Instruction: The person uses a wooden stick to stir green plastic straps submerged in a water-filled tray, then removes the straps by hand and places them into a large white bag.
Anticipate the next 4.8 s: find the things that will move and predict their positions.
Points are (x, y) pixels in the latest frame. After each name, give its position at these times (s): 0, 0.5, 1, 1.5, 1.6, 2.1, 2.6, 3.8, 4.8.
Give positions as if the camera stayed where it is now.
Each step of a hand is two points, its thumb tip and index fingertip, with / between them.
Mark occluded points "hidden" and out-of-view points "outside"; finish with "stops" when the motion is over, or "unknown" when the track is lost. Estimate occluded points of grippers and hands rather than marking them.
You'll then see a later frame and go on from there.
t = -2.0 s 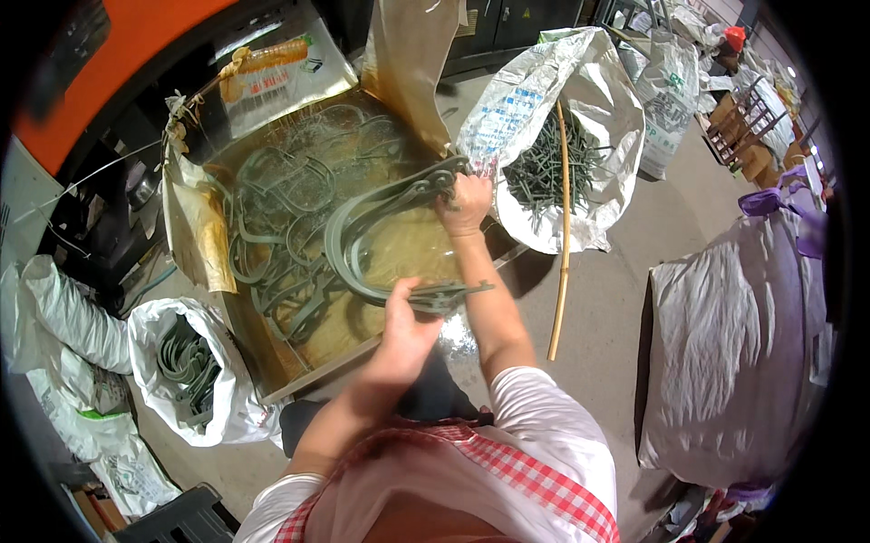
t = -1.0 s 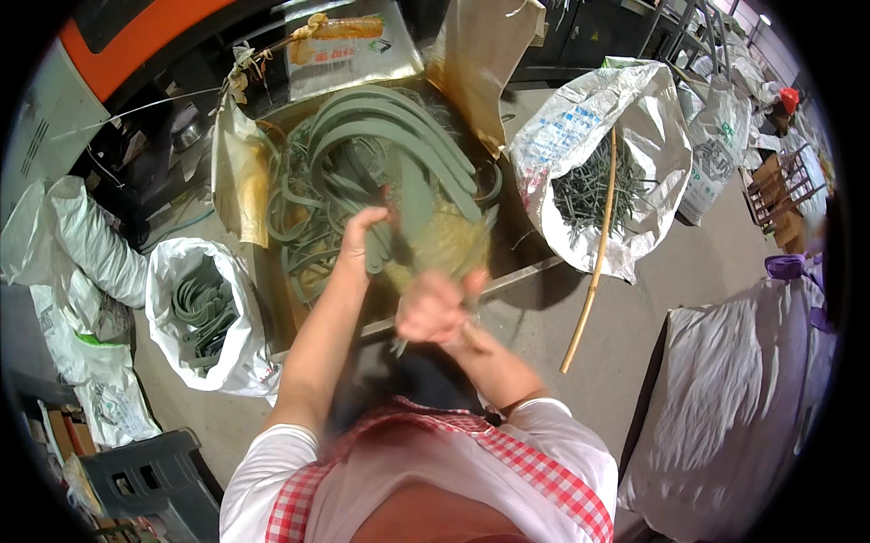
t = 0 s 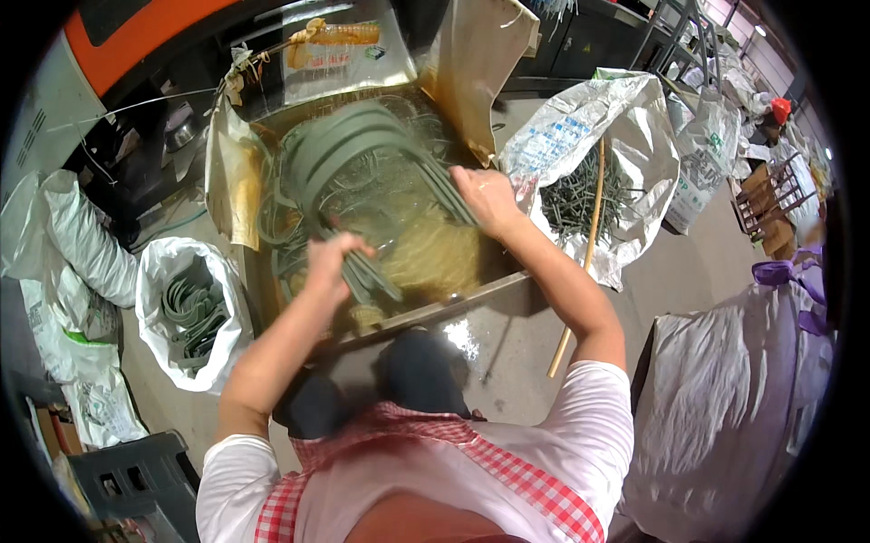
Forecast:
bundle of green plastic straps: (360, 163) (339, 158) (311, 177) (324, 199) (318, 203) (296, 204) (310, 222) (271, 215) (296, 242)
thin branched green plastic sprue: hidden (429, 277) (348, 295) (354, 311) (363, 325) (389, 307) hidden (359, 330) hidden
left hand: (358, 243)/(352, 227) (334, 221)/(318, 192) (334, 234)/(343, 222) (351, 274)/(352, 266) (344, 267)/(344, 258) (272, 230)/(266, 204) (335, 259)/(332, 257) (270, 218)/(275, 215) (306, 265)/(311, 264)
right hand: (453, 203)/(461, 181) (452, 273)/(427, 260) (398, 285)/(320, 269) (357, 283)/(344, 304) (360, 298)/(346, 307) (378, 298)/(377, 295) (418, 192)/(407, 181) (331, 321)/(335, 336) (395, 235)/(397, 239)

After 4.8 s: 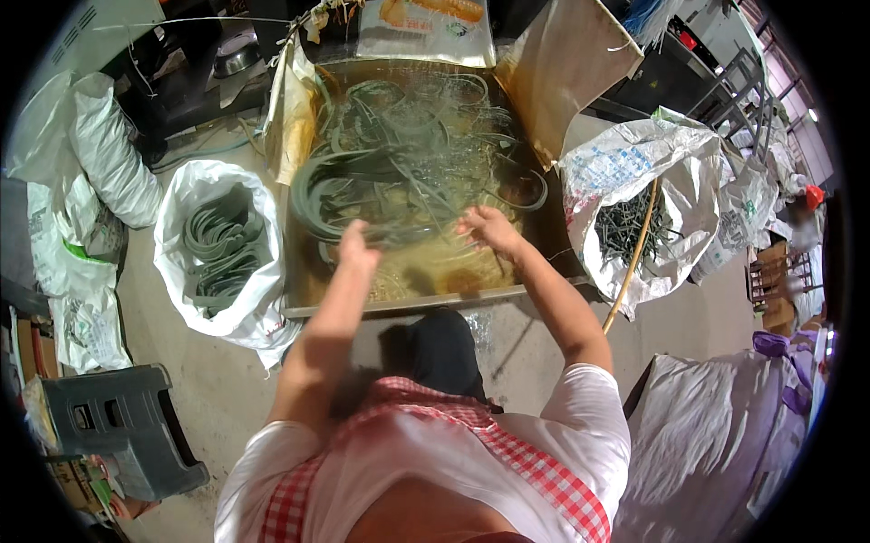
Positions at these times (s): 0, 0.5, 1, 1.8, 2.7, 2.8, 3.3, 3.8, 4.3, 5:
bundle of green plastic straps: (356, 193) (340, 198) (335, 207) (324, 234) (328, 234) (335, 229) (329, 232) (331, 237) (335, 233) (326, 212)
thin branched green plastic sprue: hidden hidden hidden (395, 274) (397, 272) (402, 272) (398, 271) (400, 275) (402, 275) (403, 244)
left hand: (362, 220)/(366, 220) (351, 229)/(344, 231) (332, 241)/(312, 238) (322, 270)/(318, 270) (328, 272)/(324, 272) (330, 272)/(324, 271) (332, 273)/(325, 271) (330, 277)/(326, 277) (333, 276)/(332, 278) (331, 248)/(335, 250)
right hand: (466, 213)/(464, 218) (420, 242)/(418, 218) (421, 235)/(422, 235) (383, 175)/(403, 160) (402, 140)/(423, 132) (405, 138)/(424, 136) (414, 146)/(420, 149) (417, 144)/(430, 154) (447, 117)/(453, 114) (411, 172)/(406, 173)

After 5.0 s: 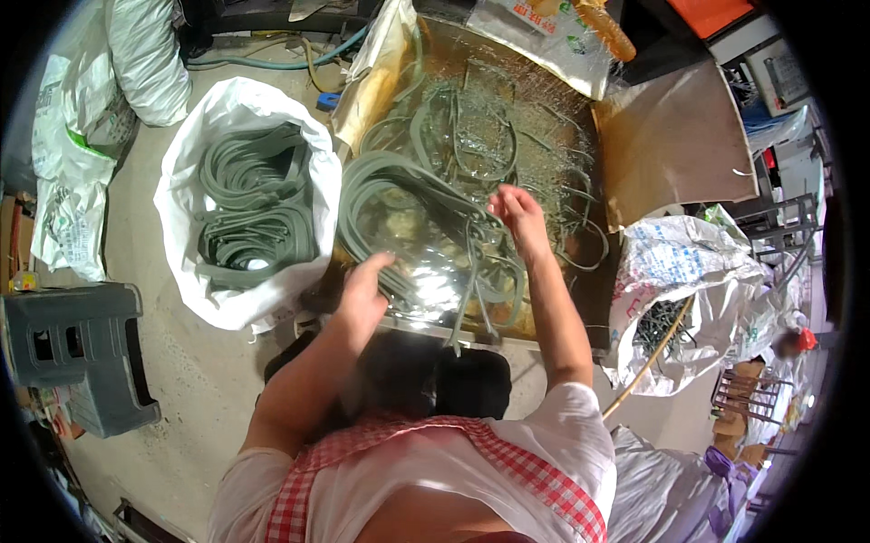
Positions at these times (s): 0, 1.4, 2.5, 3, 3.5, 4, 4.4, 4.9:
bundle of green plastic straps: (394, 206) (437, 183) (412, 170) (418, 175) (410, 163) (419, 166) (395, 149) (413, 159)
thin branched green plastic sprue: (473, 278) hidden hidden hidden hidden (456, 253) (455, 245) (447, 221)
left hand: (387, 253)/(389, 254) (412, 227)/(362, 203) (394, 227)/(368, 207) (396, 229)/(368, 212) (391, 227)/(372, 203) (403, 229)/(374, 207) (388, 218)/(377, 203) (400, 226)/(395, 212)
right hand: (501, 193)/(493, 190) (483, 252)/(489, 247) (458, 281)/(488, 211) (450, 260)/(465, 216) (460, 268)/(462, 256) (443, 262)/(452, 257) (462, 249)/(468, 253) (463, 232)/(492, 232)

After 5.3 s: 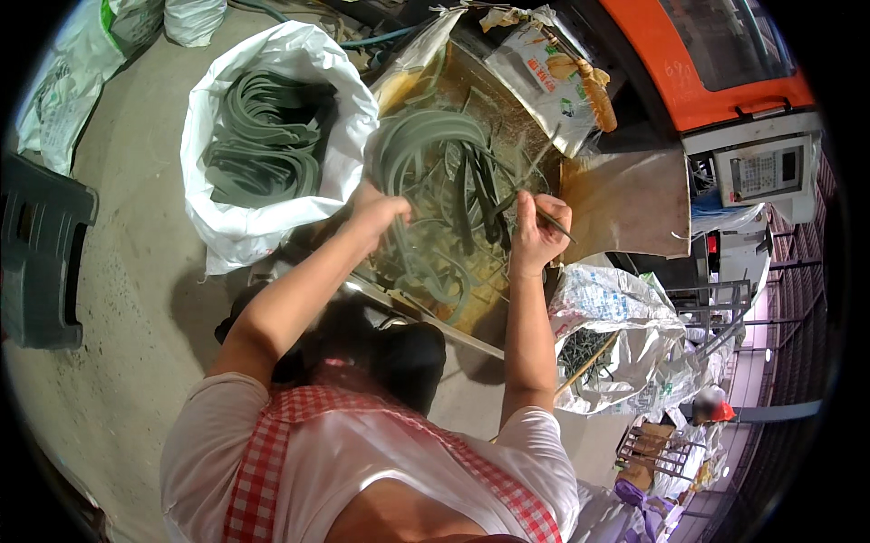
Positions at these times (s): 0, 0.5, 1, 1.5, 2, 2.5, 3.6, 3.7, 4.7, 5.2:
bundle of green plastic straps: (432, 156) (425, 177) (447, 166) (451, 150) (436, 184) (495, 237) (229, 134) (226, 139) (229, 166) (245, 173)
thin branched green plastic sprue: (530, 201) (504, 242) (472, 292) (432, 347) (634, 378) hidden hidden hidden hidden hidden
left hand: (407, 206)/(405, 191) (392, 208)/(383, 190) (416, 192)/(390, 166) (425, 206)/(429, 216) (395, 207)/(386, 188) (456, 251)/(438, 211) (185, 189)/(184, 178) (183, 188)/(182, 177) (172, 184)/(166, 170) (309, 238)/(304, 206)
right hand: (520, 196)/(537, 208) (483, 246)/(485, 230) (466, 249)/(456, 261) (452, 278)/(458, 316) (641, 388)/(636, 365) (499, 250)/(509, 231) (296, 135)/(291, 113) (290, 140)/(286, 122) (255, 147)/(239, 133) (283, 69)/(298, 49)

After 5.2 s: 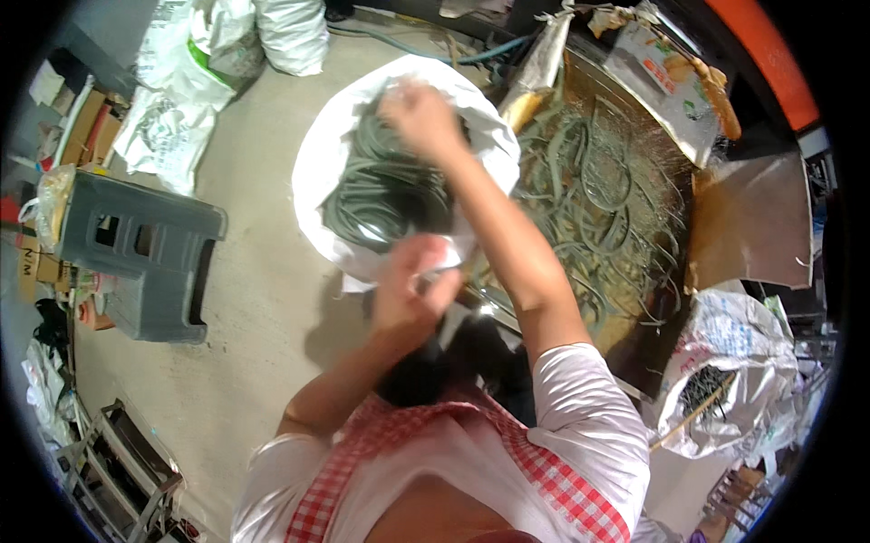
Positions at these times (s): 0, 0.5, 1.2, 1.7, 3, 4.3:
small bunch of green plastic straps: hidden hidden hidden (536, 249) (547, 235) (567, 240)
left hand: (451, 280)/(446, 249) (595, 336)/(601, 349) (480, 251)/(475, 243) (513, 224)/(517, 233) (506, 192)/(505, 193) (573, 260)/(562, 205)

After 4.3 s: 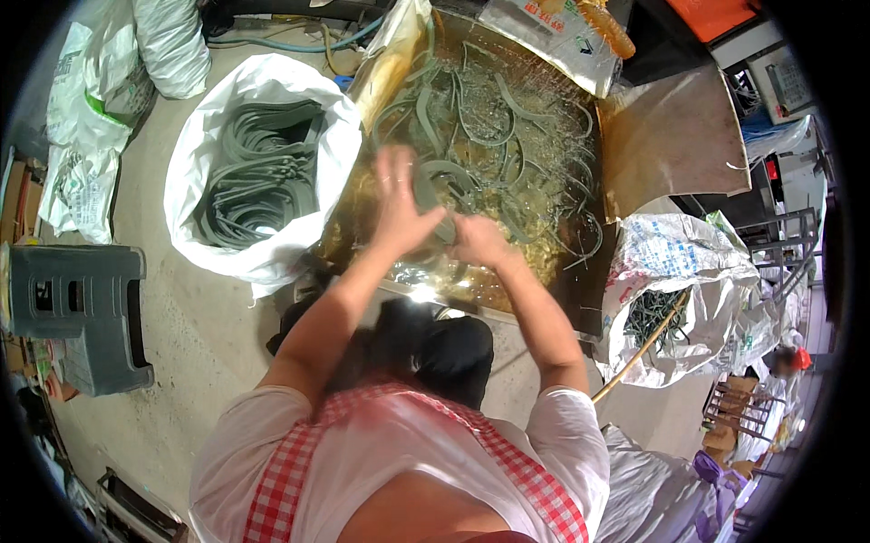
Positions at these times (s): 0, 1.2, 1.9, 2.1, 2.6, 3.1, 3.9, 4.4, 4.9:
small bunch of green plastic straps: (435, 193) (418, 182) (425, 208) (428, 222) (478, 195) (573, 161) (565, 208) (452, 208) (445, 206)
left hand: (443, 211)/(415, 158) (398, 235)/(409, 211) (400, 273)/(414, 254) (394, 292)/(410, 271) (407, 235)/(409, 220) (443, 233)/(439, 217) (408, 173)/(402, 167) (439, 191)/(467, 190) (436, 192)/(463, 188)
right hand: (450, 248)/(448, 225) (507, 227)/(475, 217) (499, 191)/(477, 182) (485, 184)/(469, 179) (579, 188)/(574, 183) (540, 161)/(540, 155) (534, 242)/(536, 241) (478, 270)/(465, 248) (488, 251)/(470, 236)

